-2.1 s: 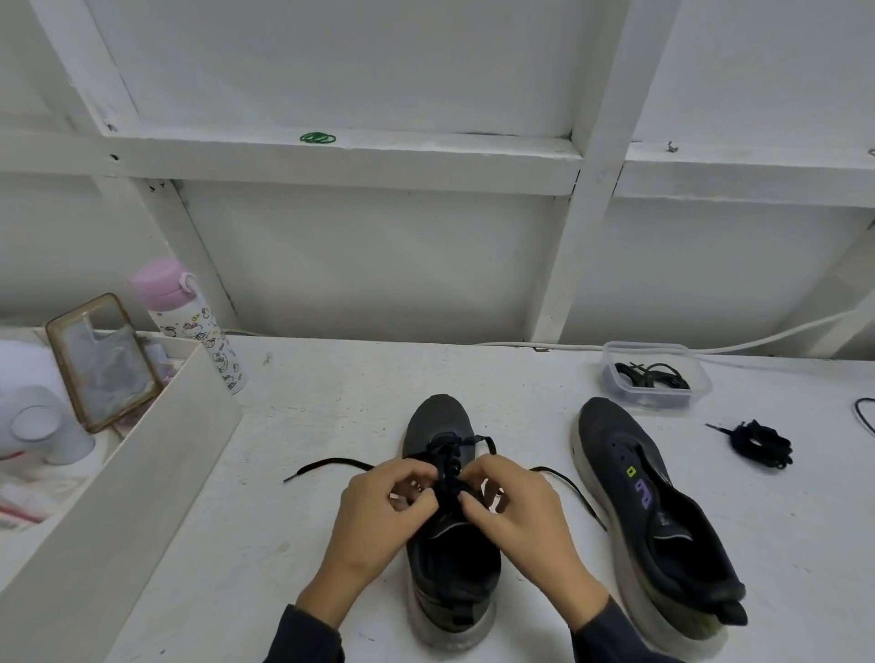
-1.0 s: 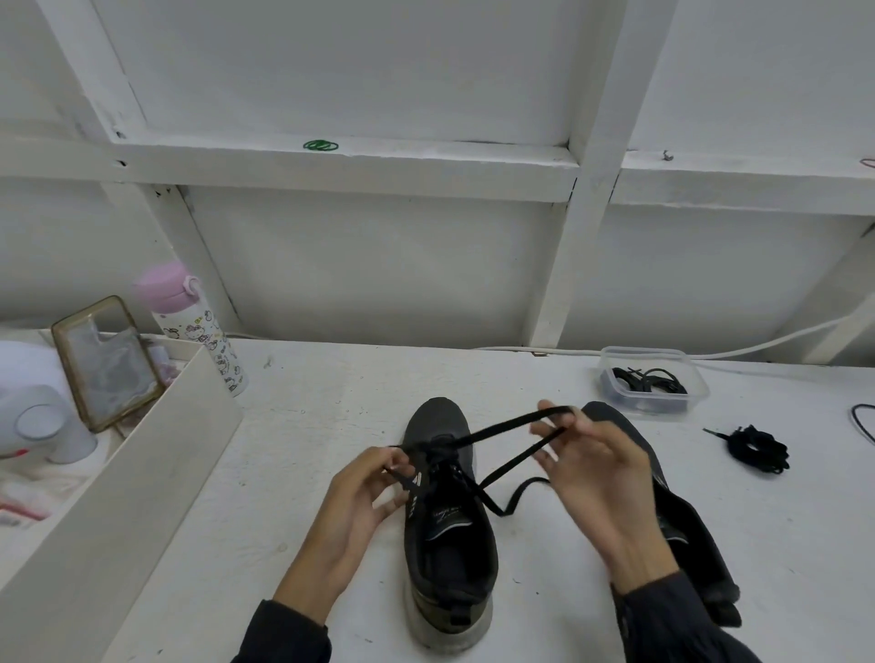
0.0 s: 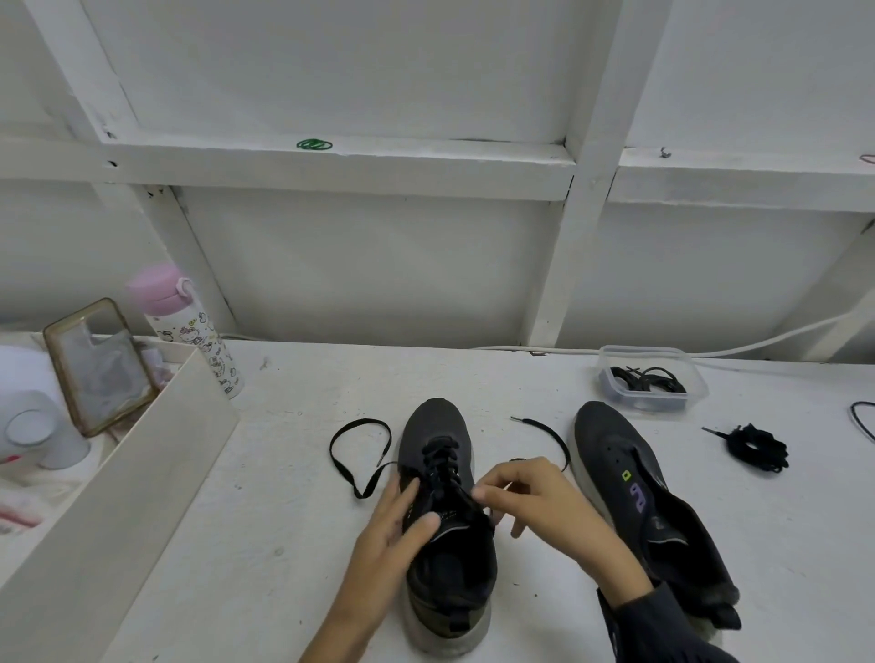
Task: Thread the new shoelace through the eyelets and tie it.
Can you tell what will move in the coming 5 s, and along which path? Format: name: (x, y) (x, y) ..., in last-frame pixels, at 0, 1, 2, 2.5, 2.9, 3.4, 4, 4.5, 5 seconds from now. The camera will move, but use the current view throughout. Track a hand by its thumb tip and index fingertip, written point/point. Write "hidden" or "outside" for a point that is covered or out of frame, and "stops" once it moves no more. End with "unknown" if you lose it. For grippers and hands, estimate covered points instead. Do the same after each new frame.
left hand: (439, 513)/(419, 468) (441, 512)/(423, 462) (438, 515)/(423, 463) (436, 516)/(423, 463) (436, 516)/(423, 463) (437, 517)/(424, 465) (462, 515)/(445, 457) (472, 498)/(469, 478) (424, 498)/(431, 492)
right hand: (477, 491)/(473, 501) (471, 490)/(474, 496) (471, 491)/(484, 499) (469, 489)/(489, 499) (473, 479)/(485, 500) (470, 479)/(475, 494) (482, 487)/(477, 486) (497, 478)/(484, 484) (483, 477)/(477, 454)

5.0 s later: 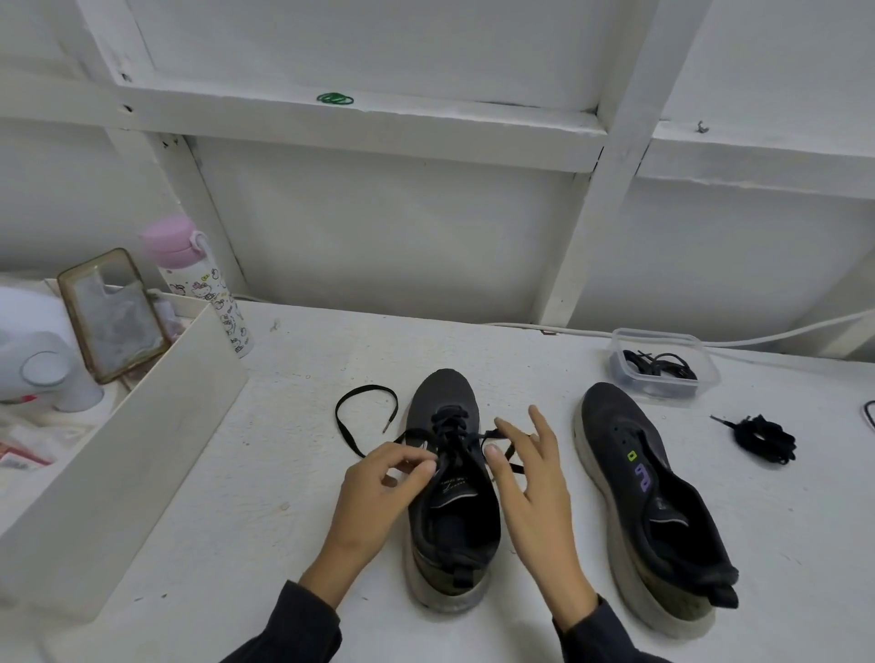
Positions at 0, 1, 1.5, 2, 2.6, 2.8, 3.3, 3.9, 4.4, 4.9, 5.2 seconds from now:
left hand: (429, 464)/(437, 459) (441, 457)/(437, 464) (422, 426)/(420, 448) (392, 410)/(396, 421) (409, 409)/(400, 441) (438, 437)/(413, 466) (446, 444)/(433, 466) (433, 437)/(424, 457) (437, 450)/(434, 468) (421, 441)/(427, 454) (405, 433)/(412, 443)
right hand: (489, 447)/(485, 425) (465, 463)/(464, 432) stops

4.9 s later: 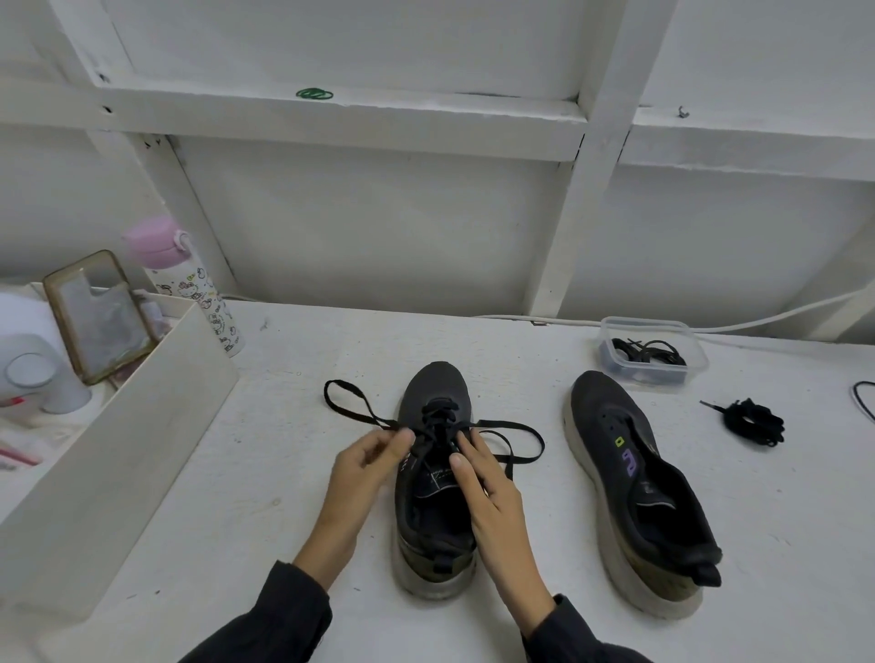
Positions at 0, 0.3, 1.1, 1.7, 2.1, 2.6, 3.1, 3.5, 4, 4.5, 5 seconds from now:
black shoelace laced in a sneaker: (437, 425) (437, 426) (437, 428) (419, 424) (418, 425) (439, 426) stops
left hand: (408, 432)/(416, 446) (393, 425)/(400, 435) (413, 443)/(424, 444) (408, 446)/(416, 451) (405, 445)/(412, 453) (378, 429)/(383, 454) (431, 474)/(424, 421) (427, 476)/(416, 419) stops
right hand: (452, 457)/(454, 426) (452, 457)/(454, 427) (450, 458)/(452, 427) (422, 460)/(417, 428) (421, 460)/(421, 448) (480, 424)/(478, 421) (452, 437)/(451, 442) (455, 418)/(456, 427) (468, 420)/(468, 431) (468, 428)/(469, 436) (461, 429)/(467, 438)

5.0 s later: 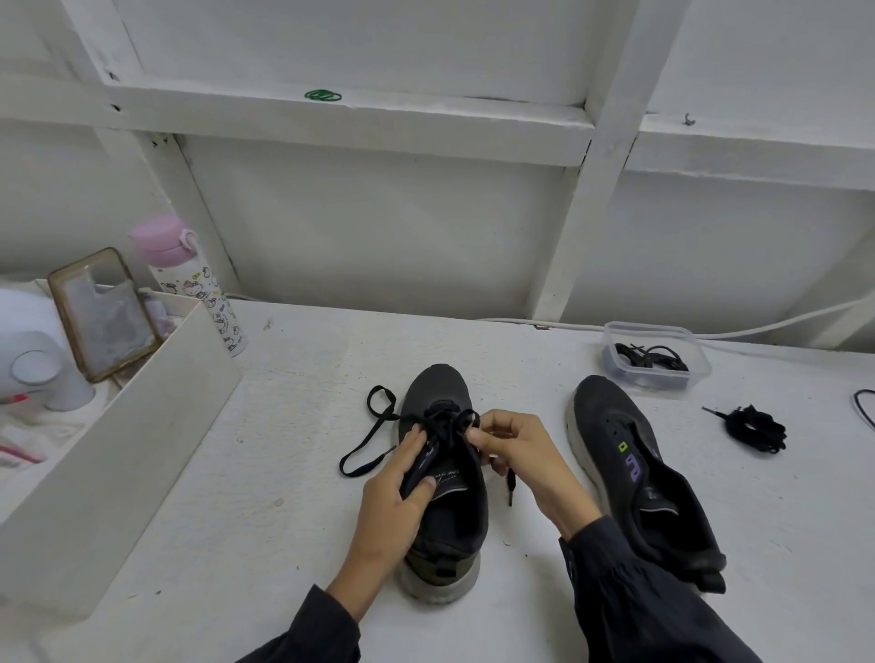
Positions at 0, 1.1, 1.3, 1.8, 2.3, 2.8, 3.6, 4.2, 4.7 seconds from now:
black shoelace laced in a sneaker: (444, 424) (463, 426) (458, 427) (474, 430) (478, 431) (481, 429) (478, 419) (487, 418) (475, 428)
left hand: (428, 480)/(423, 426) (428, 480)/(423, 428) (427, 480)/(422, 427) (428, 480)/(422, 428) (427, 480)/(424, 426) (428, 480)/(425, 426) (449, 464)/(456, 439) (457, 441)/(457, 443) (421, 450)/(428, 442)
right hand: (465, 432)/(471, 441) (532, 380)/(529, 390) (479, 420)/(483, 435) (501, 389)/(502, 410) (516, 386)/(516, 403) (534, 378)/(537, 396) (463, 440)/(467, 451) (464, 426)/(468, 445) (489, 426)/(508, 474)

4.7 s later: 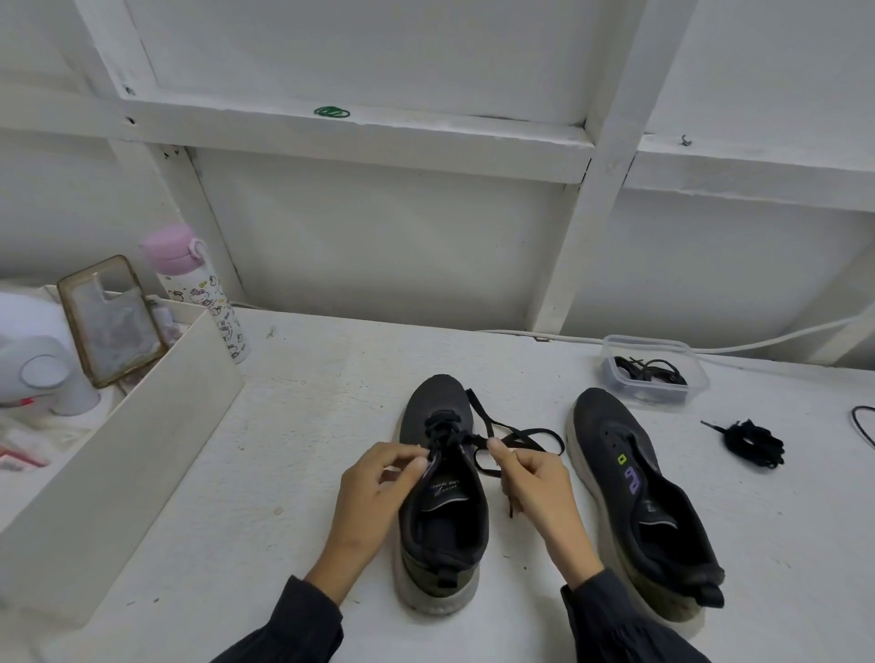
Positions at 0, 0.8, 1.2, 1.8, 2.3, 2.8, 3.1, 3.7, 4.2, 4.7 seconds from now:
black shoelace laced in a sneaker: (476, 439) (476, 435) (476, 437) (471, 435) (462, 434) (455, 433) (458, 436) (457, 436) (450, 435) (446, 434)
left hand: (421, 460)/(429, 452) (424, 428)/(418, 437) (417, 430)/(415, 440) (408, 424)/(407, 433) (401, 413)/(396, 432) (382, 408)/(381, 423) (433, 443)/(423, 460) (425, 442)/(425, 452) (431, 446)/(427, 457) (433, 448)/(428, 460)
right hand: (489, 437)/(508, 485) (452, 451)/(454, 433) (451, 456)/(451, 433) (445, 460)/(458, 432) (447, 465)/(457, 436) (449, 460)/(459, 433) (450, 463)/(456, 435) (450, 458)/(456, 433) (452, 466)/(463, 436) (451, 466)/(460, 435)

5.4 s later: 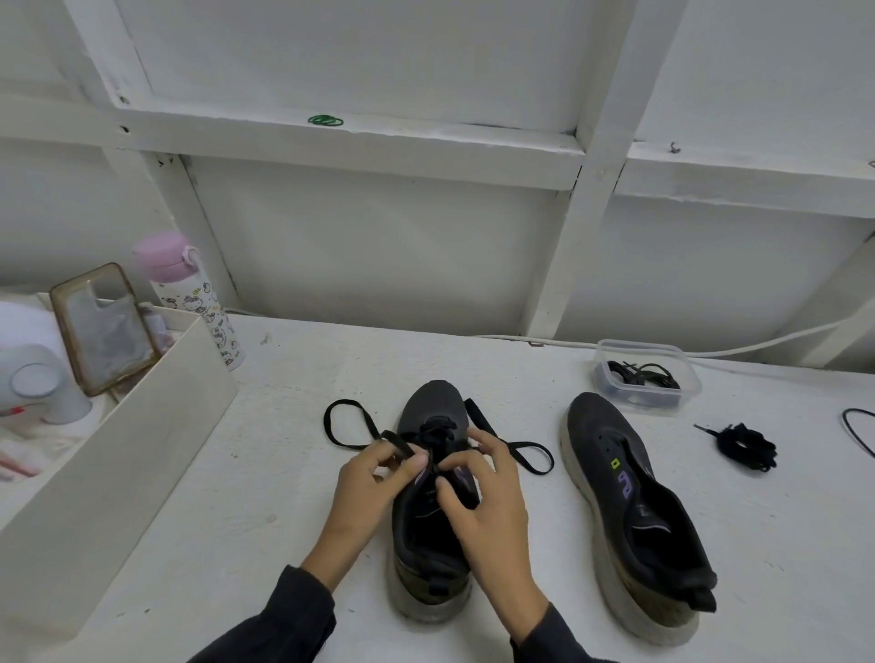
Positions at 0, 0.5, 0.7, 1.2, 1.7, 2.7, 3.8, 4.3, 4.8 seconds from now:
black shoelace laced in a sneaker: (435, 439) (431, 437) (431, 437) (436, 437) (435, 435) (434, 435) (439, 431) (443, 430) (454, 429)
left hand: (423, 456)/(425, 451) (416, 456)/(420, 453) (416, 449)/(417, 456) (370, 437)/(374, 466) (432, 483)/(416, 431) (424, 482)/(418, 430) stops
right hand: (438, 478)/(439, 467) (433, 467)/(431, 467) (432, 465)/(431, 467) (470, 435)/(467, 431) (458, 448)/(459, 427) (452, 447)/(454, 450) (459, 417)/(464, 431) (466, 410)/(473, 425) (488, 392)/(490, 406)

